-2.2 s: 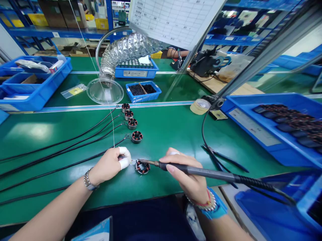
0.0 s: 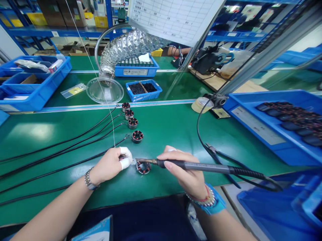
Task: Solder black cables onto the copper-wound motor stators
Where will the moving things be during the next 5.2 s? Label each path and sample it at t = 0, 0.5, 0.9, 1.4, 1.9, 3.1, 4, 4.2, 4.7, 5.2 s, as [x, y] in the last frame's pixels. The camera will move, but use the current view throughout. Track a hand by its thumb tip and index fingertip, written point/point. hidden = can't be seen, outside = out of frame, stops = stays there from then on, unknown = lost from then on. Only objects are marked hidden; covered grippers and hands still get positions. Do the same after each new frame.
soldering iron: [196, 166] [198, 168] [158, 166] [151, 170] [151, 174] [152, 171] [153, 167] [154, 168] [173, 176] [197, 183]
black cable: [61, 188] [62, 188] [61, 189] [54, 194] [54, 194] [56, 194] [55, 195] [55, 195] [56, 194] [58, 192]
thin silver solder wire: [96, 74] [95, 73] [93, 74] [85, 75] [86, 74] [87, 73] [84, 76] [85, 77] [90, 77] [93, 79]
right hand: [165, 162]/[158, 161] [171, 161]/[163, 157] [142, 159]/[141, 151] [141, 162]/[136, 156] [140, 165]/[134, 161] [139, 164]/[137, 157] [140, 162]/[137, 153] [138, 163]/[136, 151] [154, 164]/[150, 155] [167, 173]/[158, 171]

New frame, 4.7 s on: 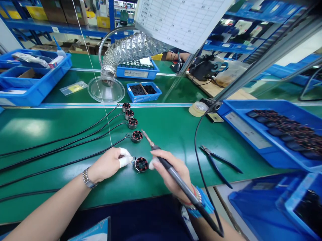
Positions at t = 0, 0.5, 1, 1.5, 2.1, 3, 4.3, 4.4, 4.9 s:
soldering iron: [174, 174] [197, 180] [192, 177] [191, 177] [198, 177] [160, 168] [152, 171] [152, 170] [159, 168]
right hand: [154, 163]/[151, 154] [167, 171]/[159, 170] [164, 170]/[156, 169] [164, 171]/[156, 169] [171, 168]/[164, 162] [145, 163]/[146, 156] [140, 162]/[136, 158] [140, 162]/[136, 160] [142, 164]/[144, 156]

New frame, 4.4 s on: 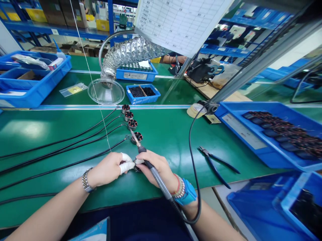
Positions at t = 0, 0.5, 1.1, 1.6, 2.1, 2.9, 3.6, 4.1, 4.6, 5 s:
soldering iron: [152, 171] [159, 168] [159, 165] [176, 172] [196, 177] [191, 175] [195, 176] [192, 174] [191, 173] [196, 175]
copper-wound motor stator: [138, 166] [139, 164] [138, 159] stops
thin silver solder wire: [91, 76] [92, 76] [90, 75] [93, 81] [92, 83] stops
right hand: [140, 164]/[136, 161] [142, 165]/[144, 157] [139, 158]/[142, 147] [158, 165]/[154, 157] [168, 171]/[159, 169] [165, 171]/[157, 168] [169, 171]/[160, 168] [165, 171]/[158, 168] [166, 171]/[158, 168] [170, 170]/[162, 167]

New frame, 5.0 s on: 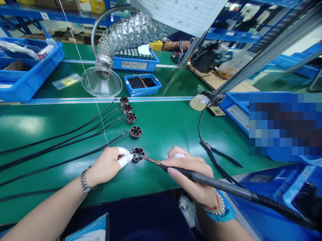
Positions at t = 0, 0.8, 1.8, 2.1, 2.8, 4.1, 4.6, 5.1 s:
soldering iron: [203, 179] [207, 177] [212, 112] [251, 103] [223, 99] stops
copper-wound motor stator: [138, 155] [138, 155] [138, 155] [138, 155] [138, 155] [160, 186] [149, 161] [147, 163]
black cable: [54, 189] [54, 190] [117, 164] [117, 164] [117, 164] [12, 207] [50, 194] [58, 189]
thin silver solder wire: [86, 74] [85, 73] [88, 51] hidden hidden hidden hidden hidden
right hand: [170, 168]/[161, 165] [174, 165]/[165, 162] [209, 101]/[210, 99] [264, 97]/[256, 101] [202, 106]/[199, 107] [152, 166]/[161, 179] [150, 167]/[147, 160] [141, 160]/[139, 163]

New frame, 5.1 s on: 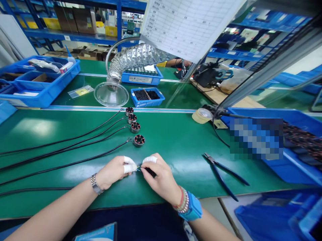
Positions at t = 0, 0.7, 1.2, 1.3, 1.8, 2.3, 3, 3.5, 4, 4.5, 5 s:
black cable: [65, 188] [66, 189] [66, 189] [66, 189] [68, 189] [73, 188] [73, 187] [73, 187] [74, 188] [73, 188] [71, 189]
left hand: [140, 168]/[135, 172] [138, 169]/[135, 172] [138, 171]/[135, 174] [138, 170]/[136, 173] [138, 169]/[138, 172] [136, 171]/[135, 176] [137, 170]/[136, 174] [137, 170]/[137, 174] [137, 170]/[134, 175] stops
right hand: [144, 167]/[141, 170] [145, 169]/[140, 170] [141, 169]/[137, 171] [140, 169]/[137, 171] [142, 168]/[139, 171] [144, 167]/[143, 169] [141, 165]/[139, 169] [140, 166]/[138, 168] [140, 166]/[140, 169] [150, 175]/[146, 174] [146, 174]/[144, 175]

